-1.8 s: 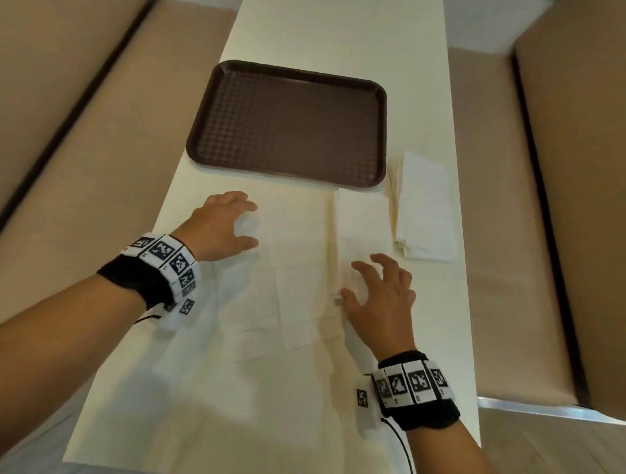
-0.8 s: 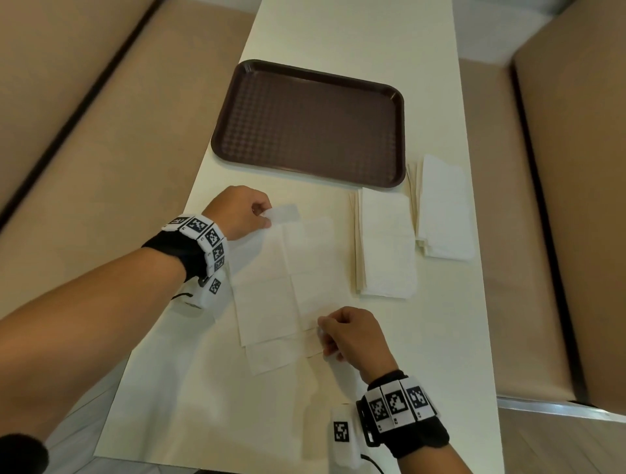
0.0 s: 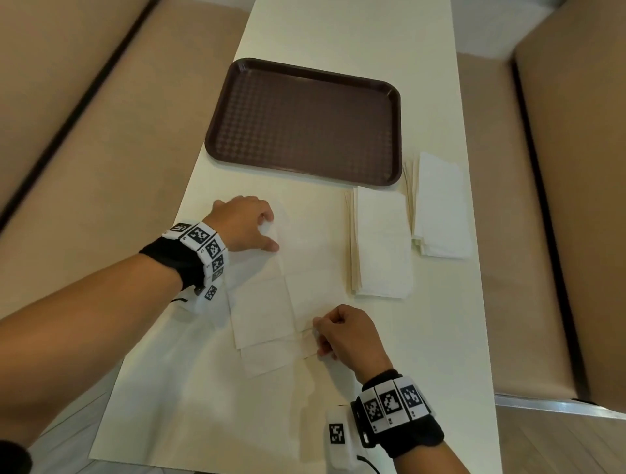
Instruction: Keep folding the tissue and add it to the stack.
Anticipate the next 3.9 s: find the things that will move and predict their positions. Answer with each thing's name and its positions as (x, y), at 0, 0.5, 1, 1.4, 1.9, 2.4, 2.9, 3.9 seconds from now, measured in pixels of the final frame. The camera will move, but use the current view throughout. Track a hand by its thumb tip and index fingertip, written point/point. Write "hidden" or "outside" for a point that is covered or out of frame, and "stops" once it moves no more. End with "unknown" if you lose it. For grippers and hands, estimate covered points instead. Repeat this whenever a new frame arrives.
white paper tissue: (285, 276) (284, 277) (294, 259) (303, 237) (322, 256) (323, 254) (335, 260) (367, 295)
left hand: (280, 244)/(270, 220) (271, 246)/(273, 220) (291, 231)/(319, 199) (298, 212)/(319, 169) (298, 218)/(307, 195) (300, 212)/(306, 193) (307, 224)/(300, 212) (371, 285)/(390, 297)
right hand: (318, 320)/(322, 330) (319, 319)/(323, 329) (290, 310)/(328, 267) (323, 287)/(350, 249) (364, 280)/(375, 260) (387, 264)/(389, 260) (393, 276)/(390, 278) (431, 272)/(435, 278)

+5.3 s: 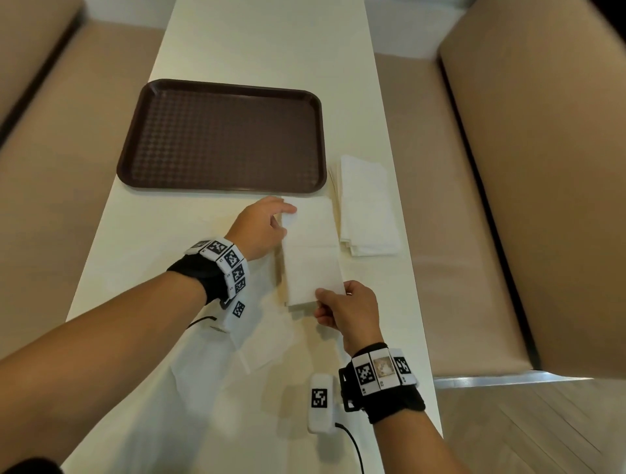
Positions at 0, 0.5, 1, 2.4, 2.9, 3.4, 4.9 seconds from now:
white paper tissue: (249, 318) (227, 317) (219, 320) (202, 308) (268, 352) (297, 291) (313, 250)
left hand: (281, 229)/(294, 211) (192, 268)/(171, 222) (182, 265)/(169, 243) (161, 259)/(176, 248) (265, 362)/(264, 343) (285, 249)/(282, 254) (284, 222)/(280, 199)
right hand: (321, 292)/(327, 294) (290, 323)/(292, 336) (241, 339)/(245, 318) (255, 318)/(261, 297) (253, 325)/(253, 325) (283, 330)/(286, 297) (325, 285)/(326, 316)

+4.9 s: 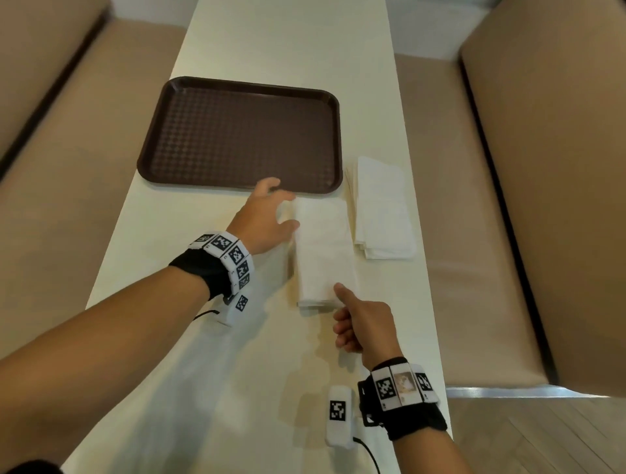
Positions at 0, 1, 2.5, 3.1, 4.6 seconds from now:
white paper tissue: hidden (168, 306) (215, 341) (226, 351) (259, 330)
left hand: (296, 221)/(293, 198) (164, 276)/(160, 262) (214, 311)/(203, 304) (224, 316)/(228, 306) (239, 267)/(246, 260)
right hand: (336, 287)/(336, 318) (235, 328)/(231, 322) (241, 365)/(238, 352) (241, 318)/(243, 311) (261, 353)/(257, 336)

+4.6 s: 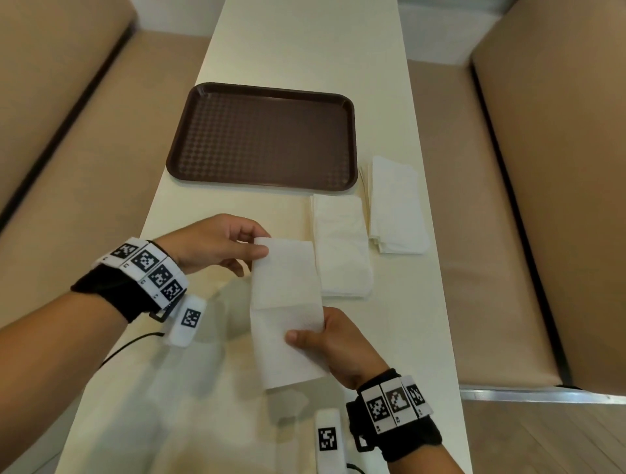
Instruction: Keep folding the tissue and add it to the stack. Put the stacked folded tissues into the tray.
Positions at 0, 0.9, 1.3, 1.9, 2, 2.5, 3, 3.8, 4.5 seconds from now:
white paper tissue: (288, 310) (302, 287) (341, 248) (344, 242) hidden hidden hidden hidden hidden
stack of folded white tissues: (341, 245) (341, 245) (341, 245) (341, 245) (341, 245) (341, 245) (331, 259) (319, 255) (290, 240)
left hand: (272, 251)/(274, 248) (263, 229)/(269, 228) (316, 205)/(323, 201) (335, 221)/(338, 205) (339, 241)/(342, 215) (343, 251)/(354, 227) (330, 242)/(314, 206) (300, 238)/(304, 229) (284, 230)/(300, 226)
right hand: (287, 334)/(282, 319) (312, 325)/(307, 317) (353, 286)/(355, 294) (358, 267)/(371, 257) (336, 271)/(345, 246) (329, 283)/(336, 257) (330, 300)/(328, 275) (334, 276)/(372, 252) (305, 253)/(301, 249)

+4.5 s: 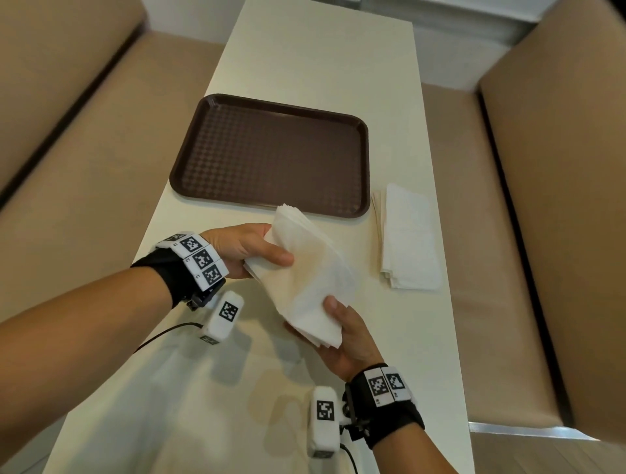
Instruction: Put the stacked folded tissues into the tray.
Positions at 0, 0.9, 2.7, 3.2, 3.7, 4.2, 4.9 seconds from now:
stack of folded white tissues: (301, 277) (314, 271) (293, 260) (286, 241) (292, 197) (286, 183) (285, 189)
left hand: (296, 267)/(311, 260) (262, 211)/(269, 193) (215, 214)/(271, 244) (252, 242)/(250, 207) (258, 193)/(249, 162) (257, 173)/(244, 144) (262, 221)/(241, 165)
right hand: (318, 294)/(308, 282) (341, 284)/(339, 281) (330, 275)/(323, 262) (316, 266)/(336, 231) (333, 219)/(336, 208) (319, 213)/(328, 191) (332, 211)/(332, 196)

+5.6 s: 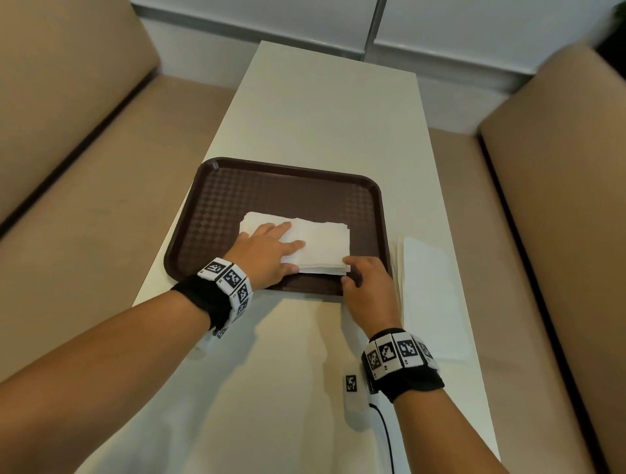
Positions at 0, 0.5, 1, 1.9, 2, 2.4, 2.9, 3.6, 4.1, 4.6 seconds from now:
stack of folded white tissues: (431, 296) (431, 296) (431, 296) (442, 300) (446, 302) (456, 313) (420, 320) (319, 271) (300, 301) (291, 334)
left hand: (299, 266)/(304, 238) (308, 277)/(321, 222) (353, 244)/(349, 231) (421, 313)/(405, 300) (417, 311)/(403, 299) (417, 321)/(418, 328) (397, 248)/(410, 264) (303, 253)/(291, 231) (266, 280)/(258, 249) (258, 309)/(261, 294)
right hand: (348, 276)/(345, 256) (350, 281)/(350, 265) (397, 267)/(406, 252) (438, 309)/(442, 322) (439, 314)/(443, 325) (443, 322)/(446, 308) (414, 322)/(413, 299) (347, 306)/(343, 290) (337, 328)/(333, 304) (325, 328)/(330, 311)

